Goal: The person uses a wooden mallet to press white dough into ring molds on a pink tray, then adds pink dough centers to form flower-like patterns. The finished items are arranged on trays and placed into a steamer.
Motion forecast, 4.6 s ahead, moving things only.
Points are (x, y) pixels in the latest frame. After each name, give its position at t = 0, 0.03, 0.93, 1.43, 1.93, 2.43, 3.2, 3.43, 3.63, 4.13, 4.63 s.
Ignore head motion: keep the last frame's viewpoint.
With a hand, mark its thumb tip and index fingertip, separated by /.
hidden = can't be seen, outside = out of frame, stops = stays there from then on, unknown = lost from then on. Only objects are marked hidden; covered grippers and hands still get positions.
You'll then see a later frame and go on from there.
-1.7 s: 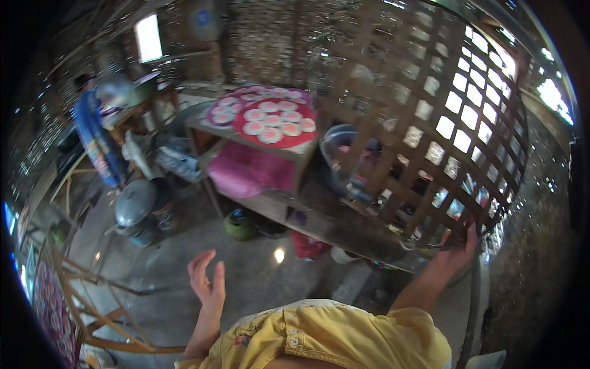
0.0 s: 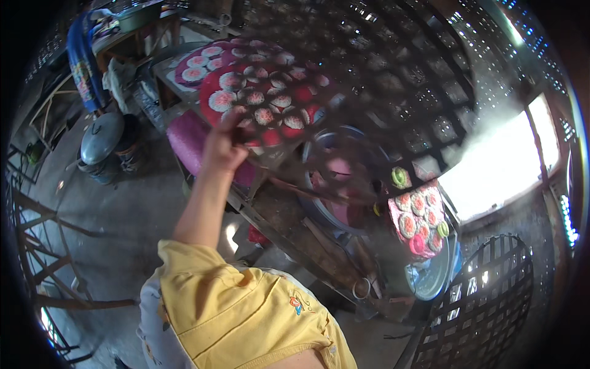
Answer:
large woven bamboo tray: (475, 309) (477, 306) (483, 263) (467, 329) (453, 355) (456, 333) (429, 349) (426, 351) (430, 346) (453, 312) (441, 322)
dark woven steamer rack: (350, 92) (322, 91) (209, 154) (199, 161) stops
small plastic cups, green on top: (400, 176) (400, 176) (400, 176) (400, 176) (394, 165) (413, 244) (438, 176) (424, 170) (441, 162) (263, 202) (275, 194)
left hand: (241, 115)/(246, 111) (210, 115)/(214, 109) (171, 168)/(173, 167) (353, 153)/(352, 125) (391, 176)/(398, 142) (400, 254)/(426, 237) (431, 185)/(436, 167) (415, 177)/(423, 160) (431, 170)/(442, 148) (259, 216)/(264, 184) (265, 194)/(264, 182)
right hand: outside outside (447, 360)/(462, 342) outside outside outside outside outside outside outside outside

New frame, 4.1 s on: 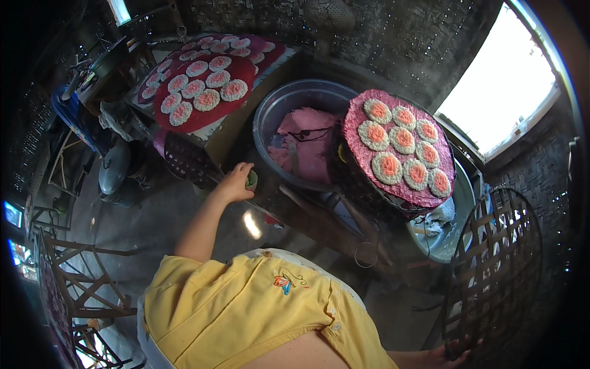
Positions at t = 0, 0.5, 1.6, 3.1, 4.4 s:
large woven bamboo tray: (493, 269) (477, 285) (403, 257) outside (546, 179)
small plastic cups, green on top: (250, 180) (255, 167) hidden hidden (353, 159)
bright pink mat of flower crackers: (399, 148) (399, 148) (395, 132) outside hidden
left hand: (252, 195)/(251, 163) (251, 171)/(245, 160) (429, 166)/(424, 160) outside (381, 230)/(388, 223)
right hand: (469, 352)/(471, 347) outside/(464, 359) (418, 336)/(429, 317) outside (537, 265)/(542, 250)

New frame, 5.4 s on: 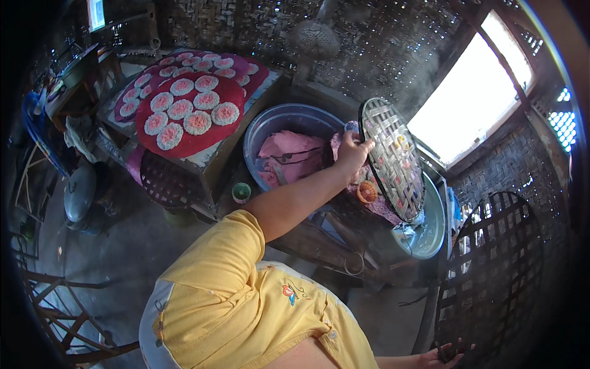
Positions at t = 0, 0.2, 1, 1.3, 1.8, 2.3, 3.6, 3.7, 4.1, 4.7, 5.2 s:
large woven bamboo tray: (489, 277) (497, 253) hidden hidden (496, 235) (462, 355) outside outside outside (446, 315) (418, 329)
dark woven steamer rack: (392, 159) (372, 133) (120, 214) (163, 171) (149, 182) stops
small plastic cups, blue on top: (351, 127) (351, 127) (351, 127) (351, 127) (351, 127) (340, 131) (398, 144) (396, 145) (392, 181) (228, 212) (218, 207)
left hand: (372, 142)/(361, 134) (303, 106)/(302, 105) (126, 241)/(127, 249) (151, 190)/(151, 195) (256, 147)/(244, 121) (345, 141)/(340, 112) (395, 157)/(399, 135) (392, 155)/(394, 135) (376, 195)/(398, 181) (231, 223)/(232, 201) (287, 228)/(290, 213)
right hand: (452, 352)/(455, 357) (467, 346)/(473, 341) (405, 173)/(415, 149) (423, 178)/(435, 159) (455, 347)/(467, 335) outside outside outside outside outside outside

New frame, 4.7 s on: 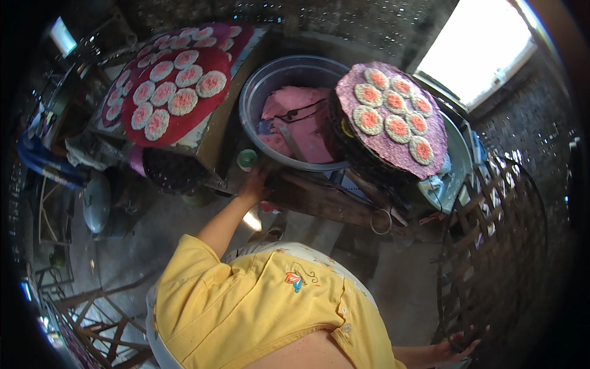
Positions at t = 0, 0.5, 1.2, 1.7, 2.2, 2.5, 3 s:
large woven bamboo tray: (493, 254) (473, 269) (416, 228) (396, 181) (239, 224) (150, 307) (103, 368)
small plastic cups, blue on top: (267, 177) (255, 174) (255, 174) (255, 174) hidden hidden hidden
lilac mat of flower crackers: (392, 118) (392, 118) (389, 103) (387, 161) (220, 174) (132, 269) (94, 357)
left hand: (271, 188)/(268, 164) (343, 180)/(345, 164) (428, 140)/(422, 138) (378, 257)/(389, 245) (175, 344)/(167, 344) outside outside
right hand: (475, 342)/(485, 333) (462, 352)/(469, 341) (442, 293)/(445, 279) (432, 249)/(434, 235) (356, 257)/(344, 221) (239, 301)/(219, 278) (87, 336)/(84, 334)

